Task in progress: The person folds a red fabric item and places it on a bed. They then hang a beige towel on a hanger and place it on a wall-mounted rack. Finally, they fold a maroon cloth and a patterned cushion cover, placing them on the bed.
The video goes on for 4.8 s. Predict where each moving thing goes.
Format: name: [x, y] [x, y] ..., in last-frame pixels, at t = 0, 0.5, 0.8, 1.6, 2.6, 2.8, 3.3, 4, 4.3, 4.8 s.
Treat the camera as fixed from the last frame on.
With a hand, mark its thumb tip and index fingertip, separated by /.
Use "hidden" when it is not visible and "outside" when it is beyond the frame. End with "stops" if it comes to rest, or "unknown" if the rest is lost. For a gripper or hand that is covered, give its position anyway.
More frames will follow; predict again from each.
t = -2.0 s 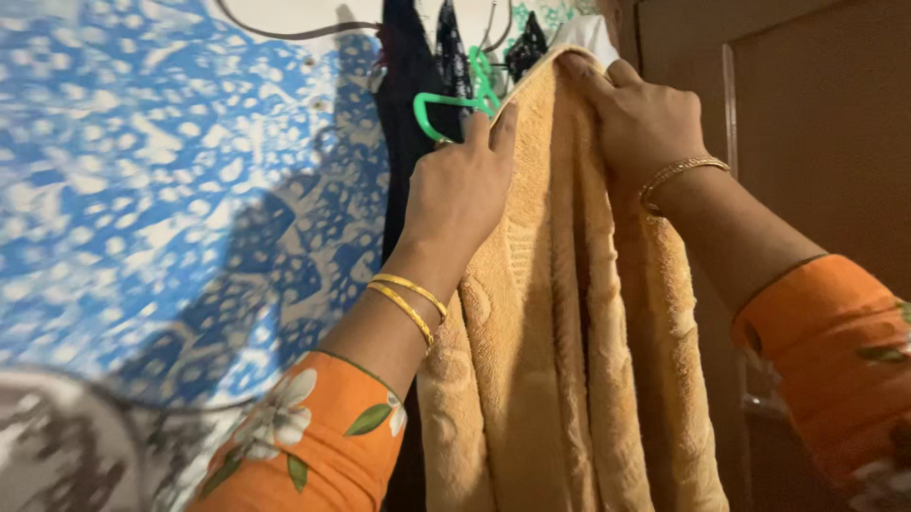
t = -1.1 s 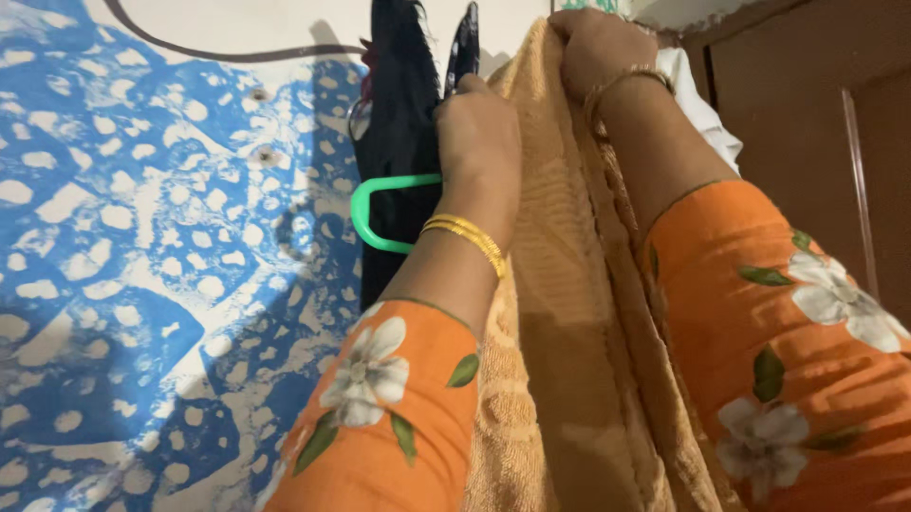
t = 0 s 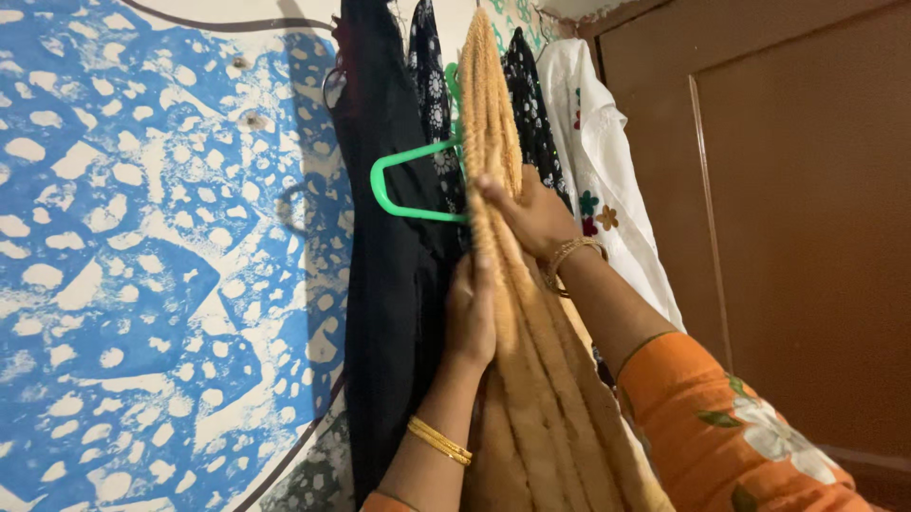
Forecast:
beige towel: [530, 306] [527, 300] [526, 296] [518, 283] [524, 287] [521, 287] [517, 294] [547, 286] stops
white garment with embroidered flowers: [615, 206] [615, 206] [615, 206] [615, 206] [692, 284] [670, 288] [609, 258] [590, 245] [579, 249] [577, 255]
left hand: [484, 260]/[498, 253] [510, 300]/[474, 293] [513, 306]/[485, 309] [502, 309]/[479, 301] [505, 337]/[475, 322] [507, 338]/[483, 326] [503, 334]/[477, 326] [542, 310]/[509, 307] [537, 308]/[499, 289] [541, 366]/[510, 335]
right hand: [486, 184]/[515, 194] [485, 207]/[530, 200] [488, 212]/[530, 207] [541, 194]/[544, 219] [741, 241]/[716, 202] [711, 254]/[697, 222] [601, 305]/[623, 256] [644, 339]/[624, 289] [641, 334]/[624, 282] [640, 340]/[624, 295]

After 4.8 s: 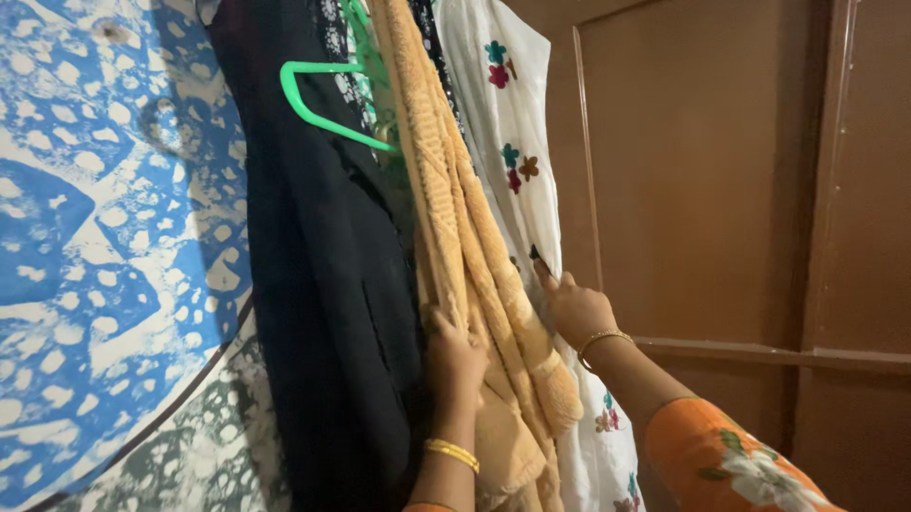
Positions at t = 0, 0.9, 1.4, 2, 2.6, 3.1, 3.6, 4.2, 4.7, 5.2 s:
beige towel: [470, 256] [369, 306] [341, 294] [361, 326] [361, 326] hidden hidden hidden hidden hidden
white garment with embroidered flowers: [530, 206] [510, 334] [510, 334] [510, 334] [510, 334] [510, 334] hidden hidden hidden hidden
left hand: [469, 336]/[435, 308] [343, 397]/[331, 393] [405, 431]/[392, 407] outside outside/[659, 510] outside outside outside outside outside
right hand: [560, 302]/[545, 259] [528, 418]/[508, 404] [554, 418]/[533, 408] [576, 456]/[551, 421] outside/[697, 496] outside outside outside outside outside

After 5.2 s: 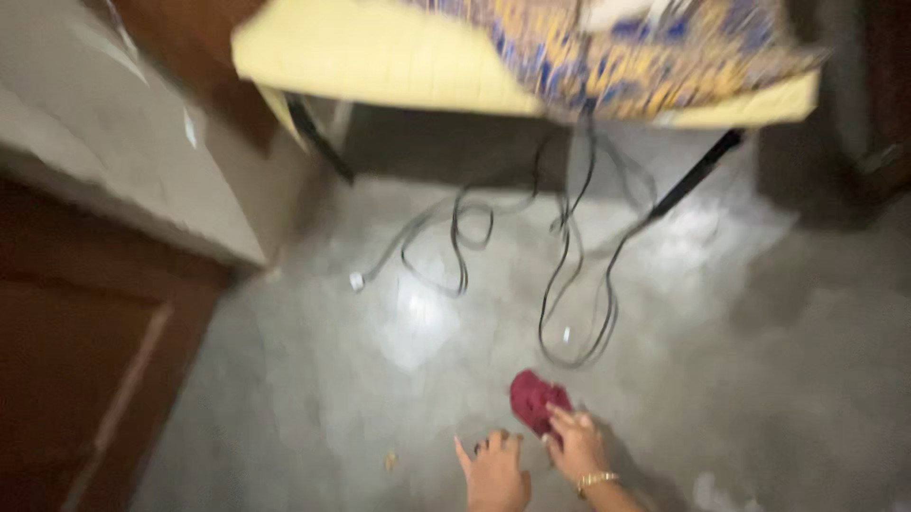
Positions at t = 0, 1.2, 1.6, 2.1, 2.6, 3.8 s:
maroon garment with yellow cuffs: [539, 401] outside outside outside outside outside
left hand: [521, 478]/[515, 436] outside outside outside outside outside
right hand: [548, 440]/[553, 420] outside outside outside outside outside

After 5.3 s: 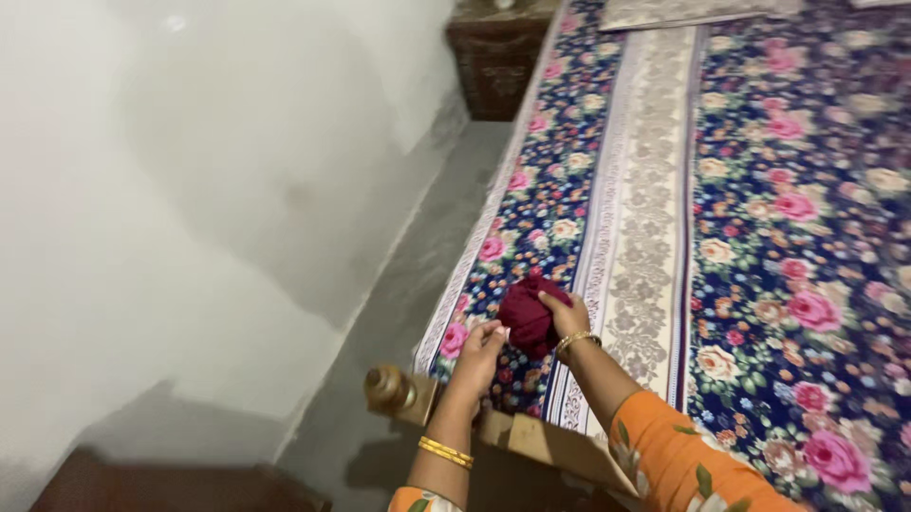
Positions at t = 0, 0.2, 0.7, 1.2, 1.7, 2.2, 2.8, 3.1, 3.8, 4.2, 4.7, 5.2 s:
maroon garment with yellow cuffs: [532, 314] [540, 319] [520, 367] [520, 367] hidden hidden hidden hidden hidden hidden hidden hidden
left hand: [502, 332]/[501, 325] [514, 304]/[519, 303] [547, 302]/[555, 306] outside outside outside unknown
right hand: [543, 293]/[548, 293] [549, 301]/[557, 302] [635, 360]/[663, 376] outside outside outside unknown

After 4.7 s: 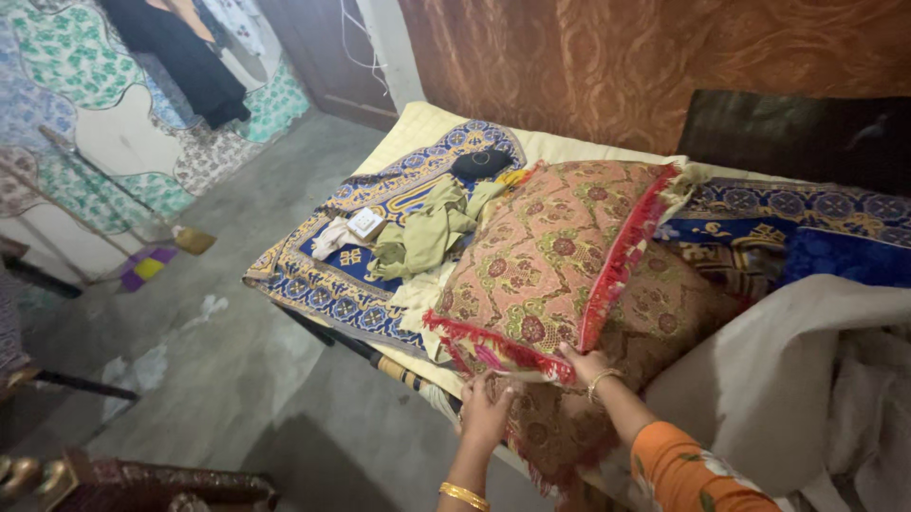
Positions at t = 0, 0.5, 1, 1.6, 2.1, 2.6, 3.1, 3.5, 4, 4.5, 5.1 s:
patterned cushion with red fringe: [558, 259] [572, 258] [573, 252] [528, 213] outside hidden outside outside outside stops
yellow pillow with pink flowers: [548, 341] [612, 301] [612, 304] [545, 254] outside hidden hidden outside stops
patterned cushion with red fringe: [648, 334] [648, 334] [648, 334] [648, 334] [648, 334] [648, 334] [648, 334] [648, 334] [648, 334] [648, 334] [604, 323]
left hand: [513, 391]/[489, 369] [526, 417]/[501, 404] [503, 449]/[477, 442] [487, 449]/[481, 446] outside outside unknown
right hand: [555, 341]/[575, 356] [556, 355]/[558, 365] [551, 355]/[550, 376] [532, 226]/[526, 248] outside unknown

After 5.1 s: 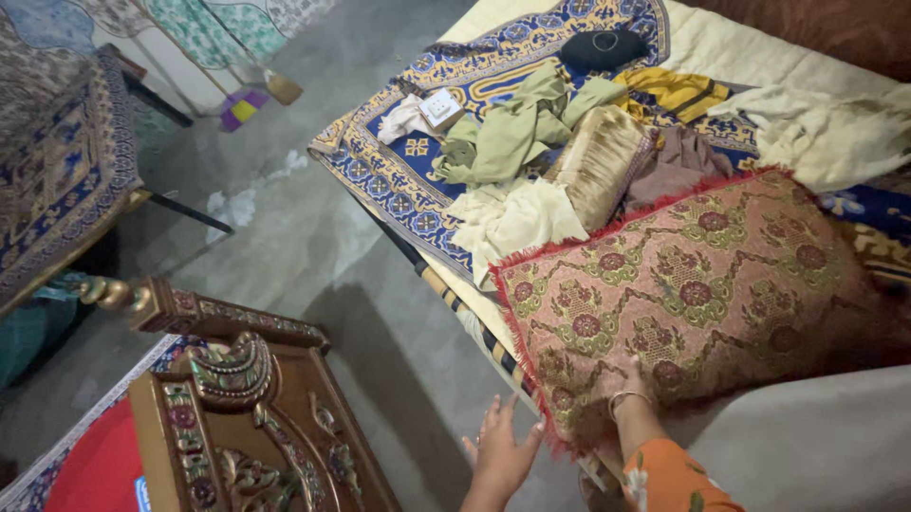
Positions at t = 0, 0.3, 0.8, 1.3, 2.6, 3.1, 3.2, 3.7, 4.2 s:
patterned cushion with red fringe: [683, 292] [704, 314] hidden outside hidden hidden hidden hidden hidden
left hand: [543, 428]/[513, 396] [518, 423]/[485, 390] outside outside outside outside outside outside outside
right hand: [638, 345]/[619, 355] [602, 281]/[588, 285] outside outside [381, 419]/[384, 398] [464, 406]/[462, 389] [482, 432]/[479, 420] outside outside

